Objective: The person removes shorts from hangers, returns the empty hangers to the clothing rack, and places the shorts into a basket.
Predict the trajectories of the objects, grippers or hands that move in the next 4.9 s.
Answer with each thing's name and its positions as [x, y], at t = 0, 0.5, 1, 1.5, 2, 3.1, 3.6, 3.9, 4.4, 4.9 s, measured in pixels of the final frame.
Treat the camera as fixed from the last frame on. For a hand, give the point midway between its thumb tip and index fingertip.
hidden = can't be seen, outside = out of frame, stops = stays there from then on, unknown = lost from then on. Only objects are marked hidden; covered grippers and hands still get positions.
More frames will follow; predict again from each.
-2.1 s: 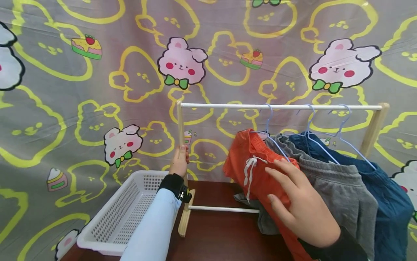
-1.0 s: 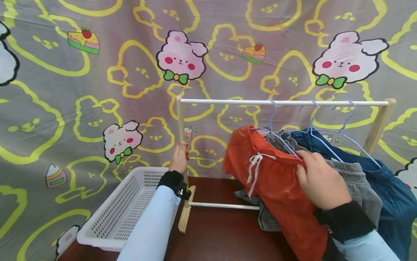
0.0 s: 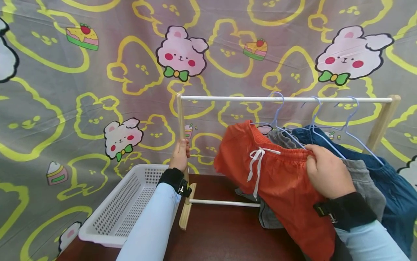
orange drawstring shorts: [279, 178] [276, 174] [267, 181] [261, 197] [257, 205] [251, 208] [248, 206] [249, 207] stops
light blue wire hanger: [276, 130] [275, 126] [266, 135] [255, 156] [247, 169] [242, 173] stops
left hand: [186, 141] [186, 141] [185, 141] [186, 141] [186, 141] [184, 140] [190, 153] [205, 164] [211, 178] [216, 179]
right hand: [307, 151] [311, 148] [303, 155] [295, 168] [287, 179] [282, 182] stops

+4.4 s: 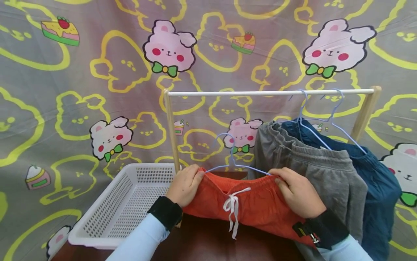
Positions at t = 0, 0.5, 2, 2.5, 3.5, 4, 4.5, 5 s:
orange drawstring shorts: [241, 203] [243, 204] [244, 206] [240, 203] [235, 202] [234, 210] [233, 213] [224, 219]
light blue wire hanger: [235, 168] [234, 168] [225, 166] [219, 163] [213, 159] [216, 161] [220, 164] [221, 168]
left hand: [202, 175] [208, 176] [208, 169] [202, 167] [194, 163] [197, 165] [201, 167] [202, 168]
right hand: [272, 176] [271, 177] [280, 179] [285, 180] [285, 184] [278, 192] [274, 196] [281, 190]

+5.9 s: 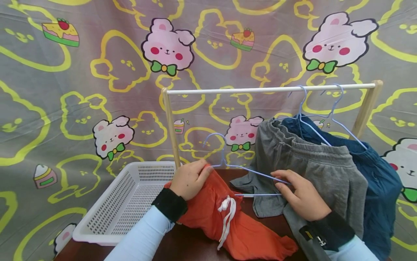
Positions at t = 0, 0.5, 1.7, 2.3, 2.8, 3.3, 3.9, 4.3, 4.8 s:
light blue wire hanger: [225, 174] [227, 174] [248, 165] [256, 157] [258, 146] [260, 126] [256, 132] [255, 135] [257, 135]
left hand: [208, 172] [209, 171] [197, 170] [201, 177] stops
right hand: [274, 180] [281, 181] [308, 170] [316, 166] [314, 161] [308, 145] [298, 150] [295, 157] [289, 167]

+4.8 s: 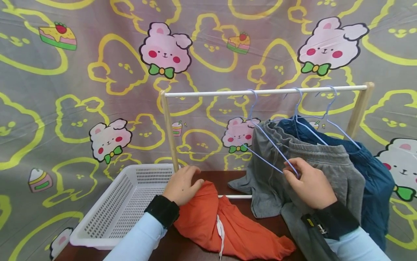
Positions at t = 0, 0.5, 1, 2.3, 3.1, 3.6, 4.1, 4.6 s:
orange drawstring shorts: [223, 226] [223, 226] [223, 226] [223, 226] [223, 226] [223, 226] [206, 221] [208, 224]
light blue wire hanger: [254, 136] [254, 139] [255, 139] [244, 142] stops
left hand: [201, 177] [197, 177] [178, 182] [109, 205] [105, 209] stops
right hand: [286, 167] [278, 175] [272, 182] [264, 189] [237, 201] [203, 215] [199, 219] [203, 221]

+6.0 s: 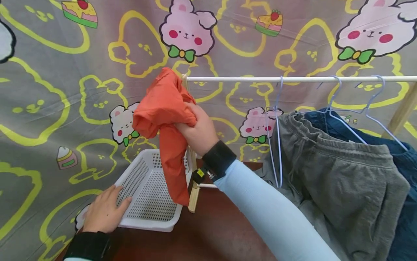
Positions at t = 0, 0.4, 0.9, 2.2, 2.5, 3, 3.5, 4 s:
orange drawstring shorts: [167, 120] [148, 124] [143, 148] [142, 205] [141, 205] [145, 206] [153, 205] [153, 205]
left hand: [124, 194] [124, 194] [122, 193] [121, 192] [119, 191] [123, 191] [132, 190] [160, 190]
right hand: [174, 114] [158, 113] [152, 136] [155, 203] [154, 202] [156, 197] [165, 187] [199, 182]

